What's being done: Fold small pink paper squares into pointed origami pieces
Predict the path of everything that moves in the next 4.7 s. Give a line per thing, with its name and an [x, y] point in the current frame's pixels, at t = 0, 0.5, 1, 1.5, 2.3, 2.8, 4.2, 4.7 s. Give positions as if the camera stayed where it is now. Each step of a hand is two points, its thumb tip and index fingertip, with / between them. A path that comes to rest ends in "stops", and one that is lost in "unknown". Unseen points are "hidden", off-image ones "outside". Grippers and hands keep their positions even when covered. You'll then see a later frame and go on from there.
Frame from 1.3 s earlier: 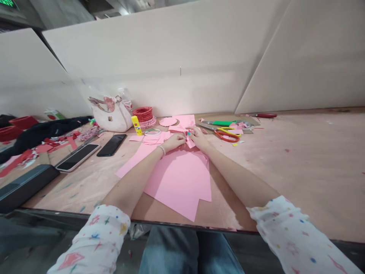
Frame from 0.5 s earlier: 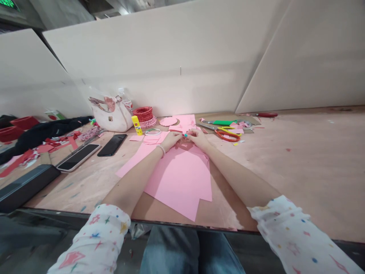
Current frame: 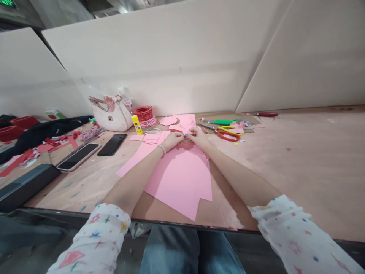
right hand: [186, 135]/[188, 133] [186, 136]/[189, 134] [186, 136]/[190, 134] [186, 135]/[188, 131] [185, 136]/[185, 133] [188, 138]/[185, 133] [187, 132]/[190, 139] [186, 134]/[190, 141]

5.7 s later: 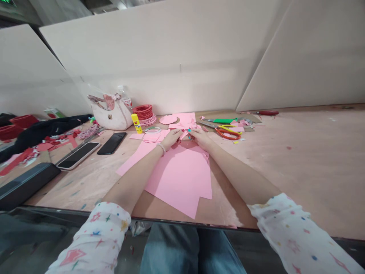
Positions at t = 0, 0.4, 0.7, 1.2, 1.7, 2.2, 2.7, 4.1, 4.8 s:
left hand: [184, 131]/[183, 136] [185, 131]/[183, 138] [185, 130]/[182, 137] [185, 131]/[184, 139] [183, 133]/[182, 138] [186, 135]/[185, 140] [189, 136]/[187, 141] [185, 135]/[183, 137] [187, 134]/[185, 134]

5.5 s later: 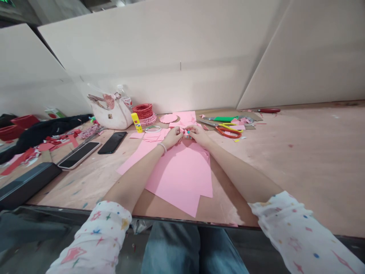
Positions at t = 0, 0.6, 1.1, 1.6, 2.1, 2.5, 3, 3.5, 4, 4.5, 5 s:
left hand: [186, 132]/[182, 134] [185, 132]/[183, 133] [180, 133]/[181, 133] [182, 133]/[182, 135] [186, 134]/[183, 137] [183, 136]/[185, 138] [184, 138]/[187, 140] [185, 136]/[187, 140] [180, 132]/[183, 133] [158, 136]/[156, 133] [156, 133]/[155, 134]
right hand: [189, 133]/[185, 130] [187, 132]/[185, 133] [183, 138]/[181, 134] [185, 138]/[179, 137] [188, 136]/[184, 133] [188, 134]/[185, 132] [188, 133]/[184, 132] [188, 132]/[186, 133] [193, 128]/[191, 126] [193, 131]/[190, 125] [194, 132]/[189, 129]

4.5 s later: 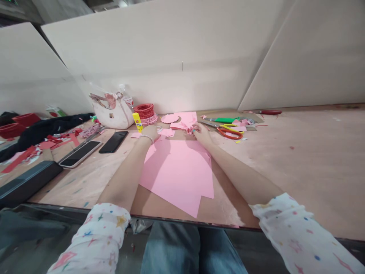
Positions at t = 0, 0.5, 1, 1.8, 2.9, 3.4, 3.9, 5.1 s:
small pink paper square: [157, 135] [159, 136] [180, 131] [185, 131] [188, 135] [190, 136] stops
left hand: [160, 136]/[158, 133] [158, 133]/[156, 134] [178, 129]/[173, 132] unknown
right hand: [195, 132]/[192, 126] [195, 133]/[191, 129] [189, 135]/[185, 132] [193, 131]/[191, 129] [189, 133]/[190, 124] [190, 129]/[190, 130] [190, 128]/[190, 131] [187, 130]/[190, 134]

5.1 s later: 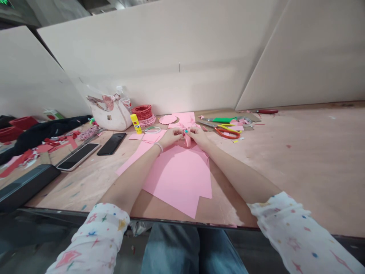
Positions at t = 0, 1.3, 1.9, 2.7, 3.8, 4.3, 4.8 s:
small pink paper square: [188, 139] [189, 138] [185, 134] [185, 135] [177, 128] [184, 134] [183, 132]
left hand: [184, 135]/[184, 136] [183, 135]/[182, 136] [180, 133]/[180, 134] [181, 133]/[180, 137] [170, 124]/[172, 129] [182, 129]/[184, 132] [180, 127]/[179, 133]
right hand: [185, 130]/[188, 135] [187, 129]/[187, 133] [187, 131]/[185, 131] [187, 132]/[185, 132] [193, 130]/[192, 133] [189, 134]/[190, 136] [187, 133]/[184, 130]

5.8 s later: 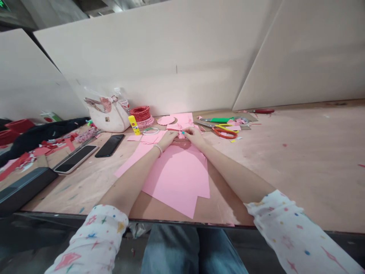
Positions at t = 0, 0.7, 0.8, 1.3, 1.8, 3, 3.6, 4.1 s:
left hand: [179, 135]/[178, 138] [182, 136]/[184, 138] [181, 135]/[184, 137] [182, 134]/[182, 138] [183, 132]/[182, 137] [182, 136]/[184, 137] stops

